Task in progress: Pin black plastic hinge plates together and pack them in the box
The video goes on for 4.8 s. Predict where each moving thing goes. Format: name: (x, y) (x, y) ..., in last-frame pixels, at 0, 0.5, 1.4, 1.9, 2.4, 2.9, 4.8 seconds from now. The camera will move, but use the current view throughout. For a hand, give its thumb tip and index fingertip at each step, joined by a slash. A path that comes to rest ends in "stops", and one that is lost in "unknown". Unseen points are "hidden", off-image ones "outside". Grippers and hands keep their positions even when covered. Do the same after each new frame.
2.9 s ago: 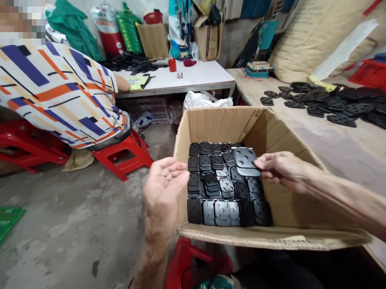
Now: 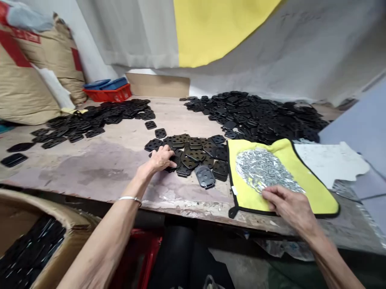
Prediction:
black plastic hinge plate pair: (172, 163) (170, 169) (198, 199) (200, 238) (200, 244) (195, 235) (185, 242)
small metal pin: hidden hidden hidden hidden (205, 215) (201, 227) hidden
left hand: (175, 164)/(175, 160) (176, 163)/(165, 159) (198, 198)/(186, 202) (197, 259)/(188, 223) (211, 248)/(209, 225) (192, 246)/(206, 236) (190, 237)/(182, 209)
right hand: (262, 192)/(261, 195) (268, 178)/(269, 181) (214, 190)/(214, 192) (202, 202)/(202, 203) (208, 213)/(206, 215) (203, 226)/(205, 221) (268, 171)/(275, 177)

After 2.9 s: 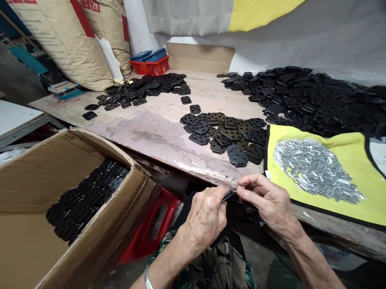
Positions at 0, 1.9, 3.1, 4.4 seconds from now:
black plastic hinge plate pair: (227, 196) (217, 198) (198, 202) (188, 200)
small metal pin: hidden hidden (209, 187) (199, 187)
left hand: (223, 203)/(238, 199) (224, 194)/(215, 174) (197, 195)/(197, 179) (190, 199)/(188, 180)
right hand: (238, 190)/(239, 187) (321, 161)/(329, 169) (212, 187)/(214, 187) (200, 191)/(202, 191)

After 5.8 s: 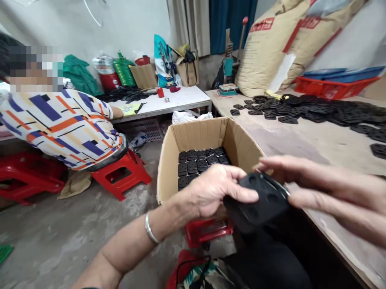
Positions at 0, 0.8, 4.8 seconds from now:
black plastic hinge plate pair: (258, 202) (189, 150) hidden
left hand: (270, 208)/(256, 193) (192, 148)/(186, 145) outside
right hand: (286, 198)/(264, 168) (194, 155)/(199, 156) outside

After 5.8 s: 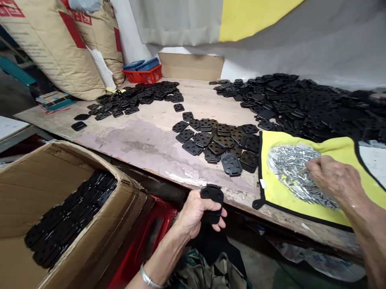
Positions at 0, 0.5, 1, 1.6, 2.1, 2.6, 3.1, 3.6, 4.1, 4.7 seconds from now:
black plastic hinge plate pair: (212, 203) (210, 203) (212, 203) (210, 217) (217, 230) (208, 225) (197, 226) (193, 223) (189, 226) (188, 227)
small metal pin: hidden (224, 191) (215, 196) hidden hidden hidden hidden hidden hidden hidden
small metal pin: hidden hidden hidden hidden hidden hidden (208, 205) (212, 204) (193, 208) (188, 211)
left hand: (220, 207)/(221, 204) (211, 216)/(214, 216) (205, 215)/(212, 211) (208, 230)/(211, 230) (208, 201)/(229, 221) (198, 197)/(219, 219) (187, 198)/(209, 217) (183, 198)/(202, 214) (183, 200)/(197, 219) (179, 202)/(201, 216)
right hand: (305, 164)/(307, 172) (225, 189)/(227, 189) (214, 190)/(215, 193) (217, 206)/(213, 213) (309, 174)/(311, 176) unknown

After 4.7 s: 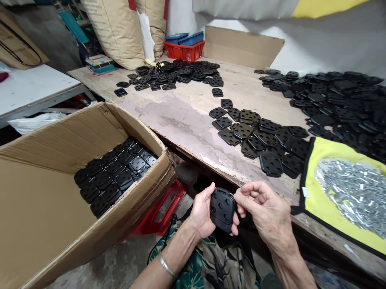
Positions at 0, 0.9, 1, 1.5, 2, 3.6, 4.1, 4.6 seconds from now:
black plastic hinge plate pair: (222, 210) (217, 211) (213, 210) (217, 226) (216, 225) (94, 160) (136, 169) (131, 170)
small metal pin: (233, 195) (225, 197) (221, 194) (218, 202) (222, 204) hidden hidden hidden
left hand: (213, 185)/(240, 204) (211, 185)/(230, 199) (207, 185)/(227, 198) (227, 213)/(225, 206) (205, 193)/(223, 203) (19, 206)/(40, 195) (32, 226)/(36, 226) (40, 226)/(36, 228)
right hand: (233, 192)/(244, 193) (230, 197)/(234, 198) (225, 195)/(224, 197) (222, 204)/(217, 201) (221, 208)/(217, 204) (91, 157)/(103, 153) (128, 158)/(132, 158) (128, 163)/(133, 164)

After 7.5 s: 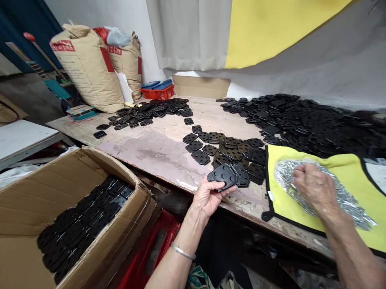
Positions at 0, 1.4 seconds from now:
black plastic hinge plate pair: (223, 177) (255, 213)
left hand: (225, 186)/(221, 174) (265, 213)/(262, 206)

